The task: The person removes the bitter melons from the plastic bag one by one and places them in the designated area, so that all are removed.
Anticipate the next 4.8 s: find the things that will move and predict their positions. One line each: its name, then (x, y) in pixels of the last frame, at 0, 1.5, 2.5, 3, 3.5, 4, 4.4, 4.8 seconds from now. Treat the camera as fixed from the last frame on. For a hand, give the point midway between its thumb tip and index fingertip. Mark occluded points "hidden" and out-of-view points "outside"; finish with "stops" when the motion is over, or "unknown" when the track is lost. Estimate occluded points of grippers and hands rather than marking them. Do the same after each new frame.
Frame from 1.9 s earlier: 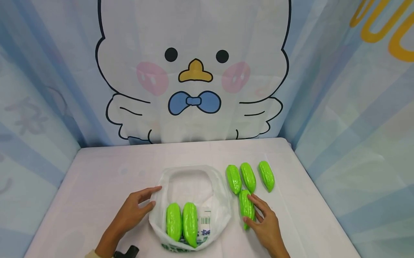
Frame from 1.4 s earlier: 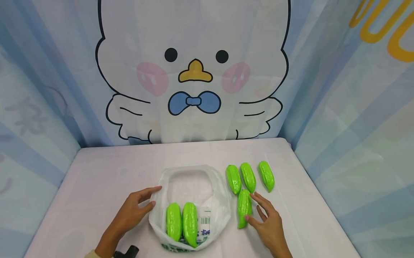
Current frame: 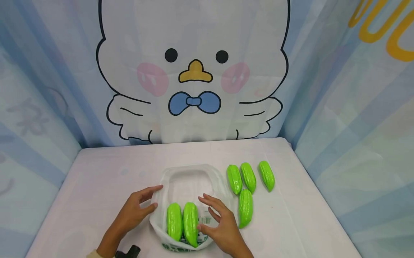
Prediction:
green bitter melon: (190, 224) (194, 219) (217, 203) (239, 199) (259, 198) (267, 201) (265, 203) (265, 204)
right hand: (199, 209) (190, 214) (215, 198) (236, 193) (257, 193) (264, 195) (263, 197) (263, 198)

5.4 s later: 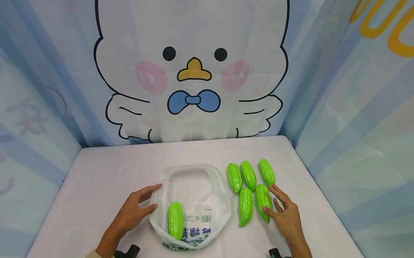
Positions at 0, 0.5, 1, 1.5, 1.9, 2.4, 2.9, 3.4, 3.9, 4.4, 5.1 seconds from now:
green bitter melon: (175, 221) (175, 221) (175, 221) (175, 221) (175, 221) (175, 221) (178, 221) (179, 221) (183, 214) (190, 206) (214, 198)
right hand: (265, 195) (256, 194) (236, 194) (212, 197) (193, 202) (179, 206) (171, 213) (173, 212) (180, 202) (189, 196) (214, 189)

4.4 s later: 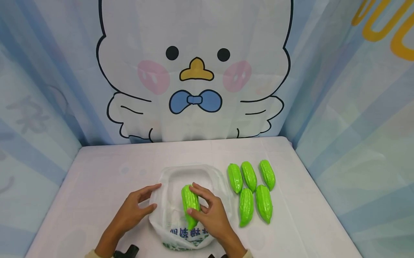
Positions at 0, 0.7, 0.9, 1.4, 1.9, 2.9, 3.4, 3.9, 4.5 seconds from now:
green bitter melon: (191, 206) (215, 198) (223, 198) (240, 197) (254, 197) (278, 197) (286, 198) stops
right hand: (190, 196) (215, 190) (223, 189) (241, 188) (254, 188) (279, 189) (286, 189) stops

